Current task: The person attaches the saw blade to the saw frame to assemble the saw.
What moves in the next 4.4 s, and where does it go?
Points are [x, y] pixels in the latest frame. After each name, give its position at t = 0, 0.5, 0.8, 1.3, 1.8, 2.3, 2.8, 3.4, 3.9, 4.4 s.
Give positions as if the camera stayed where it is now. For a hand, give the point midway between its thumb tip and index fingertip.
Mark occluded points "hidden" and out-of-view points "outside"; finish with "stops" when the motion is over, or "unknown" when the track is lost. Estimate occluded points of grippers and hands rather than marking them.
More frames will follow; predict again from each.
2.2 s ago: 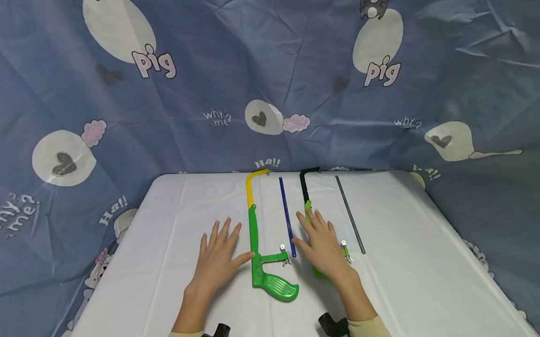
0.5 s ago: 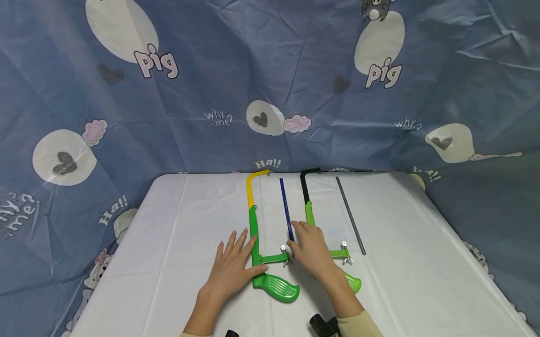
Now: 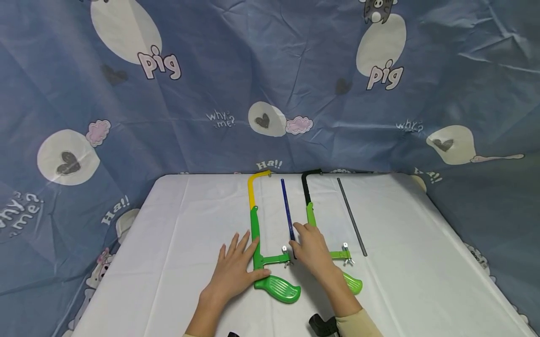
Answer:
right hand: [286, 232] [286, 238] [287, 241] [290, 245] [290, 243] [289, 244] [290, 245] [290, 243] [288, 239] [286, 238]

